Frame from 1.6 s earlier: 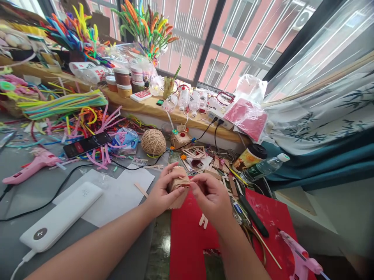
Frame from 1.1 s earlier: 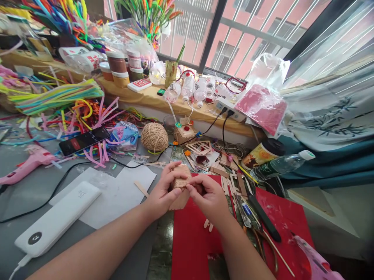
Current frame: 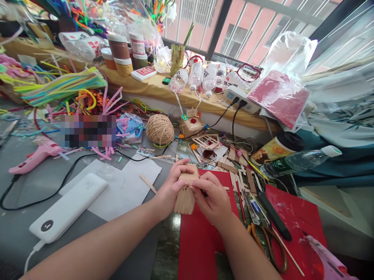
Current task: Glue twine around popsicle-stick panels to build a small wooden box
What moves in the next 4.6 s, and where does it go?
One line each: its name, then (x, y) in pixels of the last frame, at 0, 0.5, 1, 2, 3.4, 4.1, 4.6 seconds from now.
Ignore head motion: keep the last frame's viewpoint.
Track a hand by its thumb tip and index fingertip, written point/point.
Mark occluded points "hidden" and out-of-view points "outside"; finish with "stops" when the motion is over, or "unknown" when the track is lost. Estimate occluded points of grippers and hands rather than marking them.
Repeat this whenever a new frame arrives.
length of twine: (190, 185) (192, 183) (198, 178) (196, 179) (195, 182) (196, 183) (198, 180)
right hand: (194, 187)/(188, 186) (196, 182)/(193, 183) (203, 179)/(200, 176) (201, 182)/(197, 182) (195, 183)/(200, 185) (194, 184)/(201, 184) (198, 180)/(202, 183)

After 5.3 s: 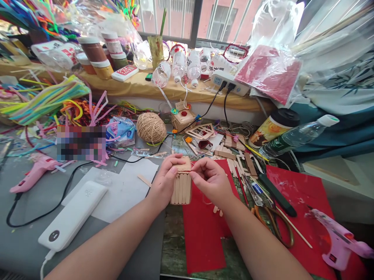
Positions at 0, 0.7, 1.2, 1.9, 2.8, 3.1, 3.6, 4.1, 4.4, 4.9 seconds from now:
popsicle-stick box: (182, 184) (181, 185) (182, 185) (173, 190) (186, 204) (191, 200) (194, 192) (195, 189) stops
length of twine: (189, 172) (187, 172) (187, 172) (185, 167) (204, 175) (209, 176) (213, 177) (209, 174) (211, 176) (212, 175)
left hand: (176, 166)/(185, 165) (177, 170)/(185, 166) (176, 170)/(185, 165) (175, 160)/(185, 165) (192, 178)/(193, 173) (187, 213)/(200, 184) (183, 197)/(213, 186) (190, 194)/(210, 184) (193, 196)/(211, 184) (200, 188)/(206, 189)
right hand: (188, 174)/(194, 173) (186, 173)/(190, 172) (188, 172)/(190, 171) (195, 179)/(183, 171) (203, 200)/(198, 194) (204, 201)/(198, 191) (205, 204)/(204, 202) (206, 201)/(201, 195) (206, 204)/(202, 204) (210, 203)/(205, 203)

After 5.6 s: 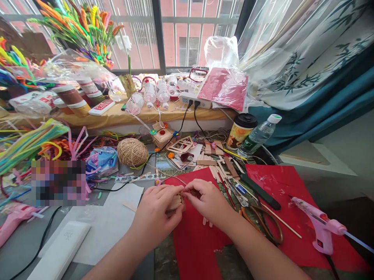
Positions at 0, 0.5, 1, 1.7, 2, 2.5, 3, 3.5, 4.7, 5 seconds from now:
left hand: (177, 204)/(185, 189) (179, 202)/(188, 201) (179, 203)/(187, 201) (178, 204)/(188, 200) (178, 203)/(188, 200) (181, 202)/(188, 198) (179, 203)/(184, 186) (178, 202)/(183, 189) (180, 206)/(185, 195) (179, 204)/(186, 193)
right hand: (185, 192)/(184, 195) (184, 188)/(185, 191) (187, 199)/(181, 195) (185, 205)/(180, 194) (186, 202)/(180, 194) (186, 201)/(180, 194) (183, 201)/(179, 193) (184, 201)/(180, 191) stops

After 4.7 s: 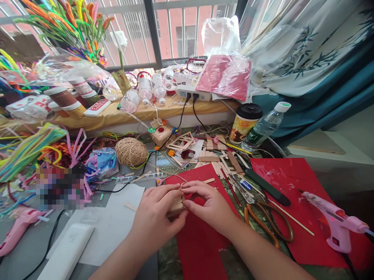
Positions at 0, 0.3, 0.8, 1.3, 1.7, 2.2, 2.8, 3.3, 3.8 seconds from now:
popsicle-stick box: (176, 205) (175, 204) (174, 206) (165, 205) (165, 205) (171, 203) (174, 202) stops
length of twine: (183, 181) (182, 180) (181, 181) (174, 182) (171, 184) (177, 184) (179, 181) (182, 180) (182, 179)
left hand: (181, 208)/(186, 196) (180, 205)/(186, 194) (174, 213)/(184, 193) (129, 172)/(132, 169) (141, 176)/(144, 167) (177, 212)/(181, 198) (177, 208)/(184, 196) (178, 209)/(185, 194) (180, 207)/(185, 193)

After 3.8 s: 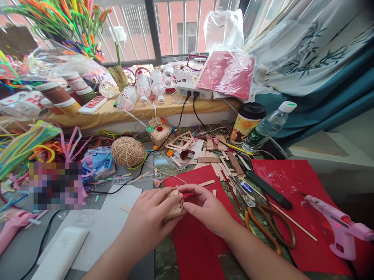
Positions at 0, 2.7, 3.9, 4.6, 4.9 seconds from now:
popsicle-stick box: (174, 205) (185, 251) (184, 248) stops
pink hot glue gun: (340, 224) hidden (252, 268) stops
length of twine: (181, 182) (198, 202) stops
left hand: (178, 211)/(183, 197) (181, 264)/(194, 236) (182, 263)/(189, 236) stops

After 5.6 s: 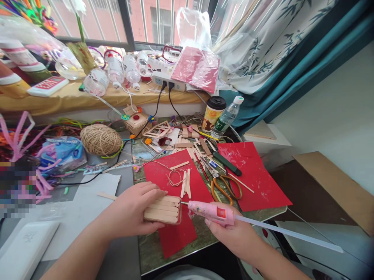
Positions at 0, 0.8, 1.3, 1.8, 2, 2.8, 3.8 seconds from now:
pink hot glue gun: (212, 212) (212, 214) (213, 217) (214, 218) (214, 218) (217, 227) (217, 232)
right hand: (204, 220)/(202, 223) (203, 220)/(203, 222) (202, 223)/(207, 229) unknown

